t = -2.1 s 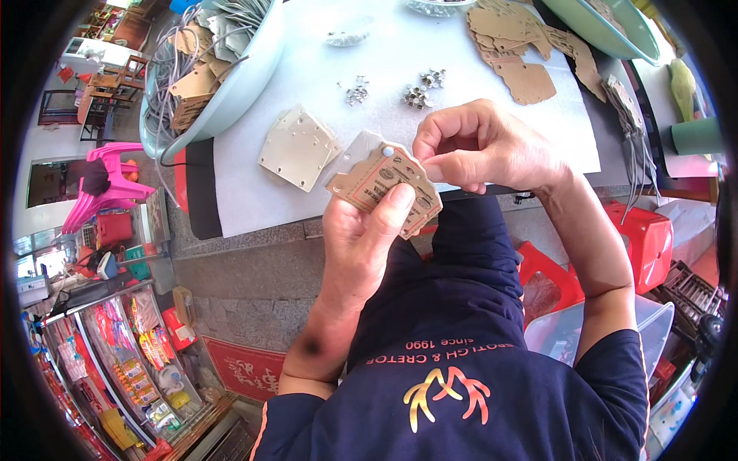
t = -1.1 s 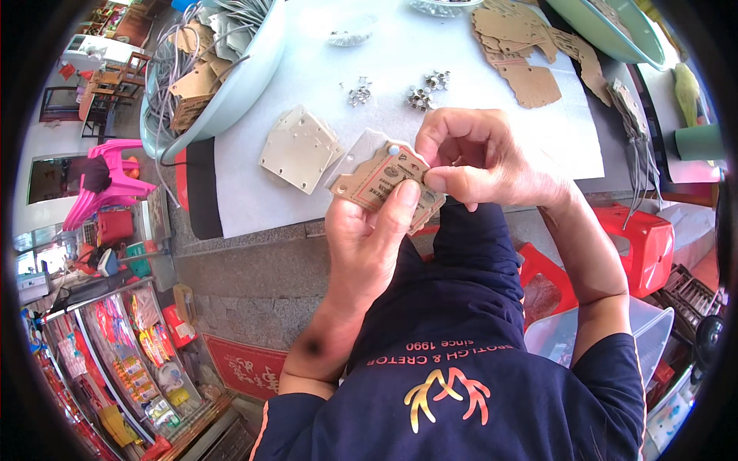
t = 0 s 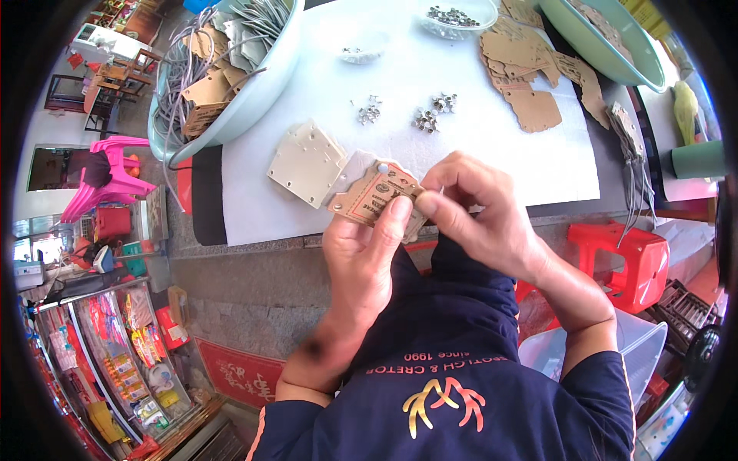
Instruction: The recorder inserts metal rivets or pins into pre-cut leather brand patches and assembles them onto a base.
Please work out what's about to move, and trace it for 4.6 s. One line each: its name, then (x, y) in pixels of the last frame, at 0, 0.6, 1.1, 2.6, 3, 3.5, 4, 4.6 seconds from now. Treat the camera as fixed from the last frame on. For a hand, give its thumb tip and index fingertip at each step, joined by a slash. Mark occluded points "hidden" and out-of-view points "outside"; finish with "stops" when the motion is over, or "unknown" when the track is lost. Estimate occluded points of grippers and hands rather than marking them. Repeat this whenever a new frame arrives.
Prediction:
brown printed patch with grey backing and rivets: (376, 196) (368, 204) (368, 202) (371, 177) (375, 176) (380, 181) (383, 186) (388, 183)
left hand: (401, 208)/(400, 178) (390, 213)/(383, 180) (381, 206)/(382, 180) (393, 182)/(396, 155) (400, 186)/(405, 157) (406, 185)/(414, 160) (404, 192)/(412, 169) (419, 195)/(421, 166)
right hand: (423, 202)/(429, 190) (423, 205)/(415, 202) (422, 115)/(427, 109) (429, 184)/(433, 176) (425, 182)/(429, 171) (429, 179)/(433, 172) (429, 187)/(421, 165) (433, 185)/(435, 173)

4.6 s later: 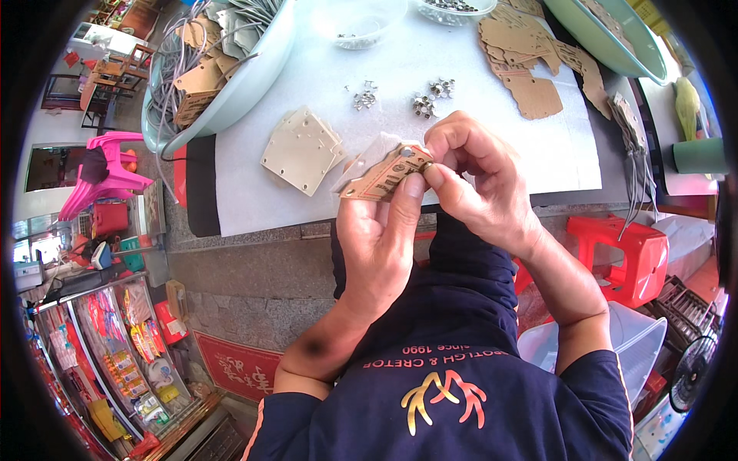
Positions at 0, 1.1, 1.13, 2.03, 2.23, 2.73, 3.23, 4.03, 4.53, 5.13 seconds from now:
brown printed patch with grey backing and rivets: (383, 169) (364, 159) (364, 159) (364, 160) (345, 181) (330, 196) (316, 191) (344, 147) (357, 144) (352, 141)
small silver rivet cap: (426, 166) (396, 143) (399, 143) (397, 145) (377, 170) (358, 185) (343, 177) (370, 130) (387, 127) (380, 125)
left hand: (415, 182)/(416, 152) (378, 163)/(381, 130) (378, 163)/(382, 130) (389, 191)/(398, 166) (382, 203)/(387, 180) (364, 219)/(363, 192) (350, 214)/(356, 196) (370, 172)/(382, 154) (387, 171)/(401, 158) (383, 168)/(394, 152)
right hand: (429, 172)/(431, 159) (429, 164)/(426, 179) (430, 164)/(427, 179) (428, 170)/(422, 184) (412, 193)/(412, 196) (358, 80)/(361, 77) (359, 77)/(369, 73) (405, 157)/(394, 167) (420, 160)/(404, 168) (429, 156)/(413, 166)

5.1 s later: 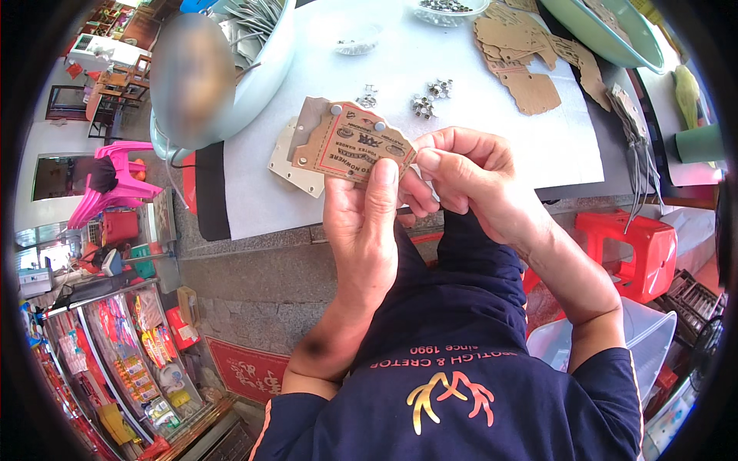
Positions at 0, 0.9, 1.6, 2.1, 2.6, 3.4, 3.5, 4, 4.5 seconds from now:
brown printed patch with grey backing and rivets: (353, 143) (351, 143) (360, 141) (358, 181) (363, 173) (364, 170) (360, 167) (370, 154) (376, 162)
small silver rivet cap: (379, 127) (372, 126) (388, 124) (377, 163) (381, 156) (383, 153) (378, 147) (389, 130) (399, 138)
small silver rivet cap: hidden hidden hidden hidden hidden hidden (444, 118) (425, 169) (427, 167)
left hand: (384, 167)/(395, 152) (378, 164)/(395, 149) (384, 166)/(387, 140) (393, 200)/(407, 181) (393, 185)/(406, 178) (395, 182)/(404, 167) (393, 179)/(405, 168) (403, 165)/(421, 165) (408, 175)/(418, 156)
right hand: (428, 155)/(413, 165) (423, 157)/(404, 169) (431, 146)/(417, 166) (425, 179)/(413, 186) (456, 111)/(456, 104) (451, 121)/(456, 115) (454, 118)/(453, 118) (439, 170)/(429, 169) (438, 173)/(436, 167)

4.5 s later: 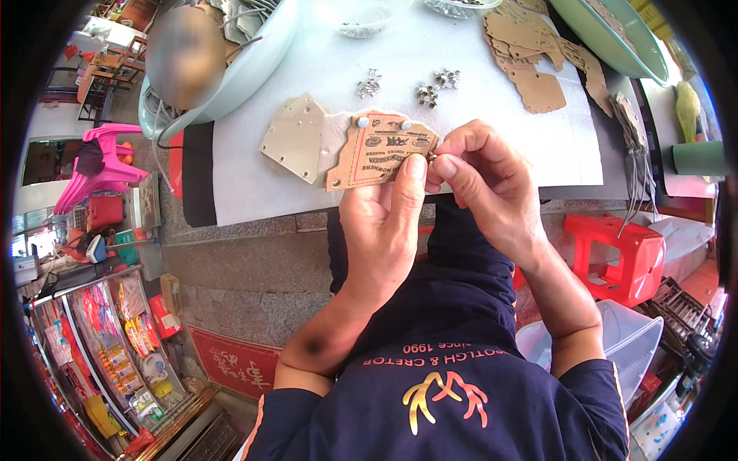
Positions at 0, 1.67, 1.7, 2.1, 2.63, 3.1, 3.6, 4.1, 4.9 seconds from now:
brown printed patch with grey backing and rivets: (379, 149) (380, 152) (381, 152) (388, 153) (385, 144) (399, 147) (488, 84) hidden hidden
small silver rivet cap: (406, 124) (411, 128) (412, 129) (419, 133) (413, 123) (434, 133) (526, 81) hidden hidden
small silver rivet cap: (432, 157) (431, 153) (431, 153) (436, 158) (444, 166) (451, 173) (533, 131) hidden hidden
left hand: (413, 164)/(424, 145) (414, 164)/(417, 136) (416, 164)/(418, 136) (425, 174)/(427, 144) (413, 164)/(427, 148) (422, 164)/(436, 143) (374, 150)/(402, 137) (406, 174)/(415, 160) (422, 188)/(427, 169)
right hand: (444, 164)/(441, 158) (434, 160)/(432, 149) (435, 161)/(433, 150) (441, 166)/(447, 160) (447, 154)/(438, 160) (461, 150)/(457, 163) (545, 115)/(532, 125) (587, 40)/(568, 33) (556, 44)/(555, 31)

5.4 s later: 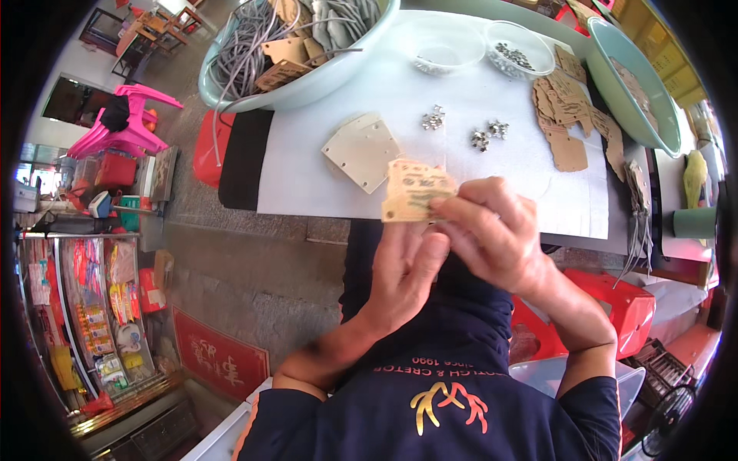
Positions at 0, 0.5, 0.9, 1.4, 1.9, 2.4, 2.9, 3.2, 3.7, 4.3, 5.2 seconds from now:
brown printed patch: (419, 191) (312, 247) (315, 245) (389, 223) (422, 201) (437, 203) (474, 208) (501, 167) (522, 179) (534, 184) (466, 177)
grey backing piece with holes: (362, 152) (362, 152) (349, 154) (427, 157) (446, 235) (464, 233) (477, 258) (470, 239) (462, 197) (395, 231) (446, 235)
left hand: (435, 238)/(423, 179) (289, 244)/(313, 207) (273, 237)/(329, 218) (352, 193)/(408, 188) (432, 200)/(470, 214) (447, 203)/(468, 205) (466, 240)/(475, 224) (452, 228)/(462, 194) (445, 210)/(452, 183) (392, 192)/(415, 194) (445, 208)/(489, 221)
right hand: (452, 230)/(448, 201) (373, 209)/(377, 182) (379, 181)/(376, 162) (476, 161)/(460, 163) (491, 243)/(479, 232) (492, 206)/(485, 183) (497, 172)/(490, 175) (551, 160)/(539, 159) (557, 195)/(542, 176) (564, 198)/(550, 179) (519, 187)/(508, 180)

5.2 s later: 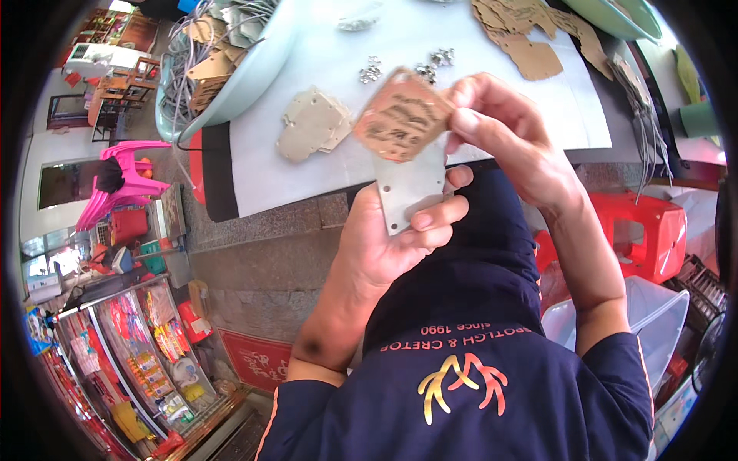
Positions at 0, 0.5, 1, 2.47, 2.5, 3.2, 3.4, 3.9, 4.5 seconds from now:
brown printed patch: (402, 115) (419, 81) (470, 89) (420, 157) (420, 156) (423, 181) (428, 196) (437, 146) (443, 151)
grey backing piece with holes: (412, 184) (409, 149) (394, 145) (457, 177) (457, 177) (442, 225) (436, 241) (418, 108) (386, 151)
left hand: (401, 156)/(454, 157) (373, 147)/(437, 143) (329, 148)/(359, 109) (376, 147)/(411, 132) (375, 147)/(412, 132) (379, 152)/(413, 152) (396, 161)/(420, 167) (410, 168)/(425, 137) (411, 162)/(425, 136)
right hand: (467, 106)/(456, 104) (471, 90)/(460, 101) (520, 106)/(508, 104) (470, 145)/(476, 139) (470, 144)/(475, 139) (463, 178)/(462, 180) (451, 147)/(449, 153) (473, 113)/(464, 120) (491, 122)/(472, 116)

